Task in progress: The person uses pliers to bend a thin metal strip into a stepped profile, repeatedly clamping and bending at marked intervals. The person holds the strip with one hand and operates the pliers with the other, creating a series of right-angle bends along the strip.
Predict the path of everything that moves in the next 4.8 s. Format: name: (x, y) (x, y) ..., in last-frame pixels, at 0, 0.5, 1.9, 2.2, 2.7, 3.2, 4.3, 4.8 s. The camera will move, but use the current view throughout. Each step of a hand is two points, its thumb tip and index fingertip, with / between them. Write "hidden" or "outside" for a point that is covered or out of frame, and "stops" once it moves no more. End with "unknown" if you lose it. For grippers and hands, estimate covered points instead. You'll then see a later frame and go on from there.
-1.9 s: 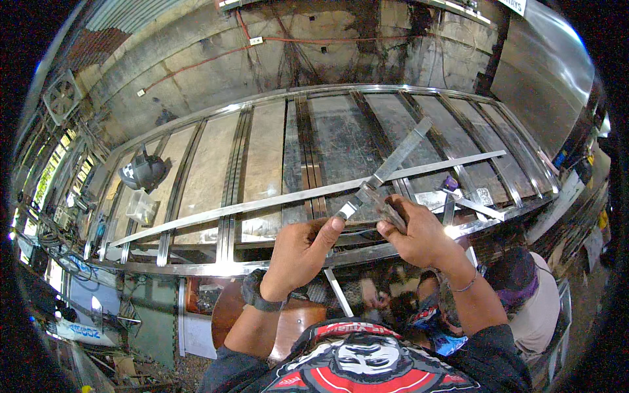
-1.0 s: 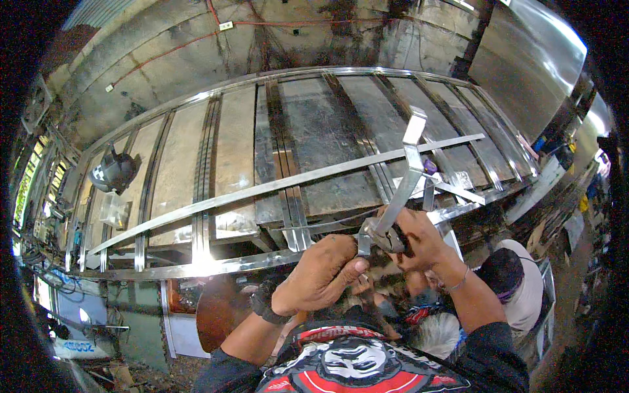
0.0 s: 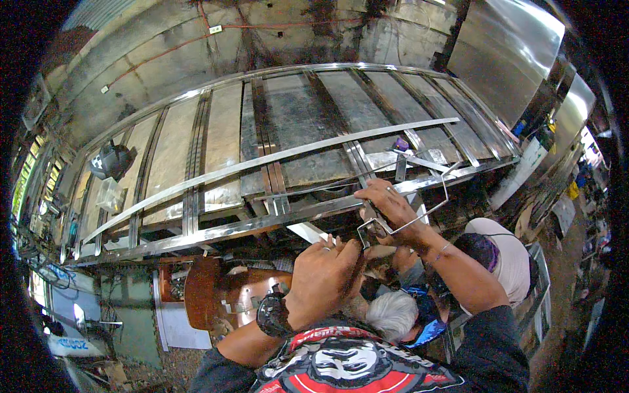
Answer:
bent metal strip: (389, 234) (310, 191) (341, 169) (342, 172) (341, 178) (336, 184) (345, 147) (321, 157)
locking pliers: (377, 226) (386, 256) (368, 215) (367, 213) (367, 215) (362, 219) (376, 175) (364, 180)
left hand: (362, 266)/(352, 255) (290, 216)/(312, 215) (320, 180)/(336, 178) (321, 182)/(337, 180) (324, 185)/(334, 187) (325, 194)/(327, 188) (333, 162)/(333, 164) (331, 164)/(332, 162)
right hand: (365, 224)/(362, 196) (364, 285)/(346, 272) (347, 233)/(329, 220) (348, 227)/(346, 229) (345, 232)/(353, 238) (343, 237)/(347, 234) (375, 188)/(375, 159) (367, 193)/(354, 140)

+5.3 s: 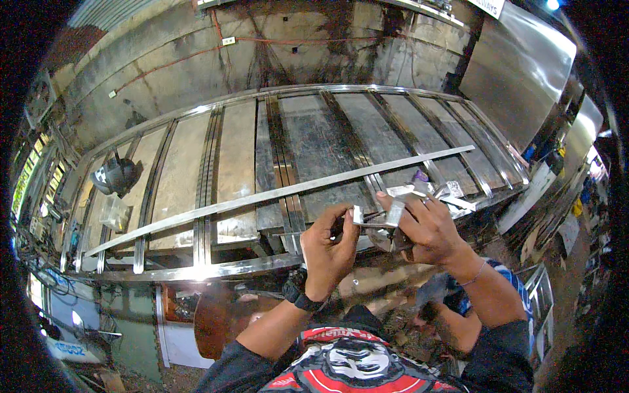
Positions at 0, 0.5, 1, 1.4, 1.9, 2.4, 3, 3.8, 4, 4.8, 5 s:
bent metal strip: (366, 224) (375, 217) (402, 196) (417, 184) (381, 176) (291, 174) (353, 139) (402, 139) (398, 142) (406, 132) (405, 133)
locking pliers: (395, 239) (401, 227) (416, 210) (428, 192) (411, 167) (410, 182) (425, 167) (425, 161) (424, 155) (411, 149) (414, 150)
left hand: (351, 215)/(348, 205) (362, 212)/(358, 199) (388, 210)/(387, 181) (403, 195)/(401, 169) (379, 179)/(375, 167) (256, 168)/(316, 156) (339, 137)/(356, 139) (400, 136)/(399, 145) (394, 140)/(396, 141) (410, 145)/(406, 156) (409, 146)/(404, 159)
right hand: (398, 233)/(383, 196) (396, 224)/(382, 192) (409, 229)/(387, 194) (431, 208)/(405, 179) (404, 182)/(390, 162) (404, 191)/(383, 172) (425, 165)/(401, 159) (435, 171)/(427, 143) (433, 164)/(427, 135) (421, 161)/(410, 134) (423, 160)/(413, 137)

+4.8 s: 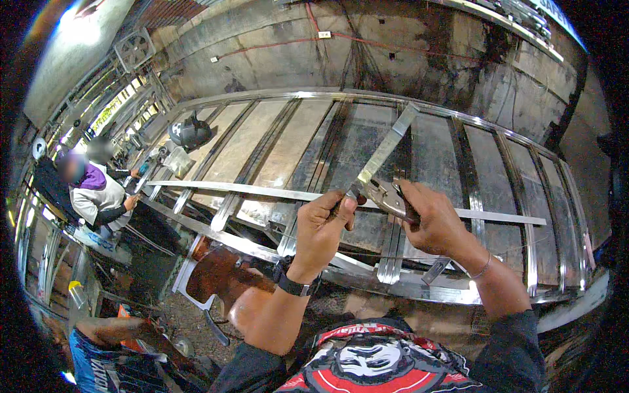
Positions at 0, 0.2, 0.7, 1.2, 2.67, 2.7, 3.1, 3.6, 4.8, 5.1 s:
bent metal strip: (363, 180) (365, 180) (342, 166) (330, 169) (313, 171) (312, 173) (330, 174) (334, 180) (320, 169) (325, 168)
locking pliers: (393, 202) (394, 205) (377, 194) (371, 188) (374, 238) (373, 237) (371, 227) (366, 232) (360, 218) (358, 212)
left hand: (353, 198)/(356, 210) (353, 199)/(355, 212) (334, 188)/(343, 202) (322, 187)/(332, 196) (312, 199)/(319, 181) (311, 200)/(317, 182) (322, 200)/(326, 184) (320, 205)/(325, 183) (308, 194)/(319, 179) (307, 189)/(320, 184)
right hand: (404, 222)/(399, 183) (406, 222)/(397, 188) (394, 212)/(390, 178) (393, 197)/(393, 177) (362, 248)/(353, 249) (362, 250)/(353, 248) (356, 243)/(356, 238) (354, 258)/(370, 268) (343, 237)/(359, 240) (347, 229)/(359, 236)

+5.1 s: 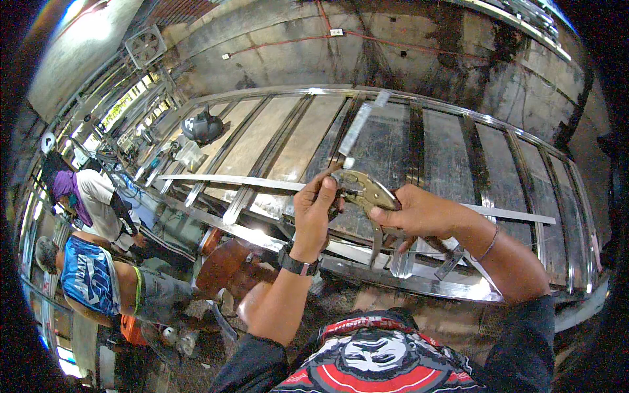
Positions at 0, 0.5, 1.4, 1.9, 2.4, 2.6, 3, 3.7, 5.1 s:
bent metal strip: (345, 157) (334, 144) (399, 154) (420, 148) (433, 162) (436, 166) (419, 162) (392, 138) (433, 151)
locking pliers: (378, 201) (448, 199) (492, 214) (474, 226) (467, 220) (463, 219) (446, 206) (457, 205) (481, 199)
left hand: (328, 177)/(339, 173) (310, 148)/(342, 145) (376, 154)/(405, 152) (409, 168)/(419, 156) (427, 185)/(428, 168) (426, 185)/(430, 172) (411, 181)/(413, 167) (378, 149)/(400, 145) (427, 158)/(434, 161)
right hand: (368, 218)/(378, 226) (448, 194)/(428, 195) (503, 196)/(465, 202) (467, 242)/(448, 235) (458, 244)/(440, 233) (451, 240)/(440, 230) (437, 227)/(439, 223) (450, 202)/(423, 208) (462, 204)/(470, 229)

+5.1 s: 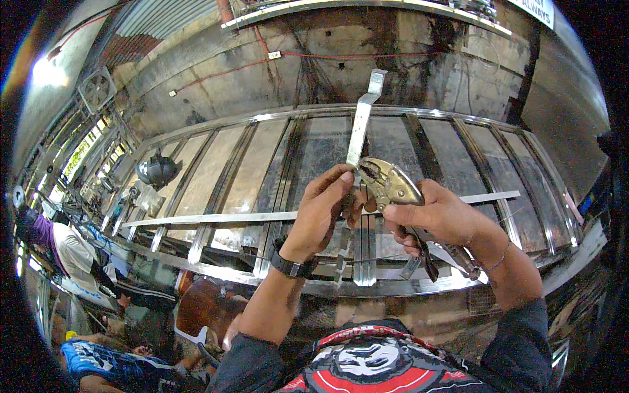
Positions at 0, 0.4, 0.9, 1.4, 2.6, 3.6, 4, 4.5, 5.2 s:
bent metal strip: (352, 164) (351, 170) (352, 180) (323, 151) (340, 166) (345, 181) (348, 181) (425, 238) (457, 290)
locking pliers: (405, 201) (401, 205) (396, 206) (421, 194) (422, 175) (437, 258) (470, 256) (470, 269) (479, 297)
left hand: (345, 173)/(356, 174) (348, 173)/(354, 185) (346, 181)/(355, 191) (302, 144)/(343, 149) (323, 155)/(357, 165) (333, 171)/(365, 181) (324, 158)/(363, 184) (422, 248)/(422, 244) (464, 296)/(450, 287)
right hand: (383, 211)/(400, 232) (384, 226)/(401, 236) (389, 229)/(392, 228) (408, 192)/(391, 196) (406, 190)/(393, 187) (445, 245)/(423, 246) (473, 269)/(446, 241) (461, 300)/(451, 275) (471, 316)/(463, 297)

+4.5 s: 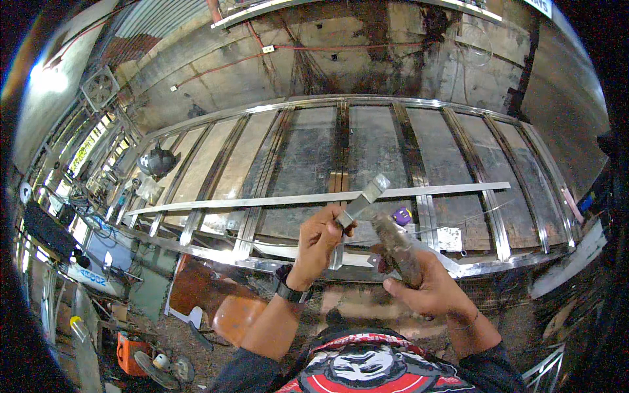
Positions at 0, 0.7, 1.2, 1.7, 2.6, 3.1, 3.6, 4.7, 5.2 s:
bent metal strip: (345, 218) (397, 278) (397, 316) (390, 313) (377, 315) (394, 321) (404, 235) (331, 167) (321, 203)
locking pliers: (401, 255) (430, 290) (430, 322) (420, 323) (416, 328) (420, 330) (418, 271) (386, 202) (347, 258)
left hand: (332, 226)/(349, 225) (401, 285)/(393, 274) (403, 330)/(389, 309) (395, 330)/(388, 303) (377, 333)/(383, 284) (393, 335)/(407, 302) (396, 241)/(406, 237) (325, 156)/(344, 155) (306, 205)/(330, 195)
right hand: (385, 287)/(380, 259) (419, 309)/(411, 287) (415, 338)/(408, 324) (401, 336)/(396, 327) (411, 339)/(400, 321) (414, 343)/(405, 321) (396, 296)/(397, 288) (373, 202)/(364, 212) (346, 256)/(320, 262)

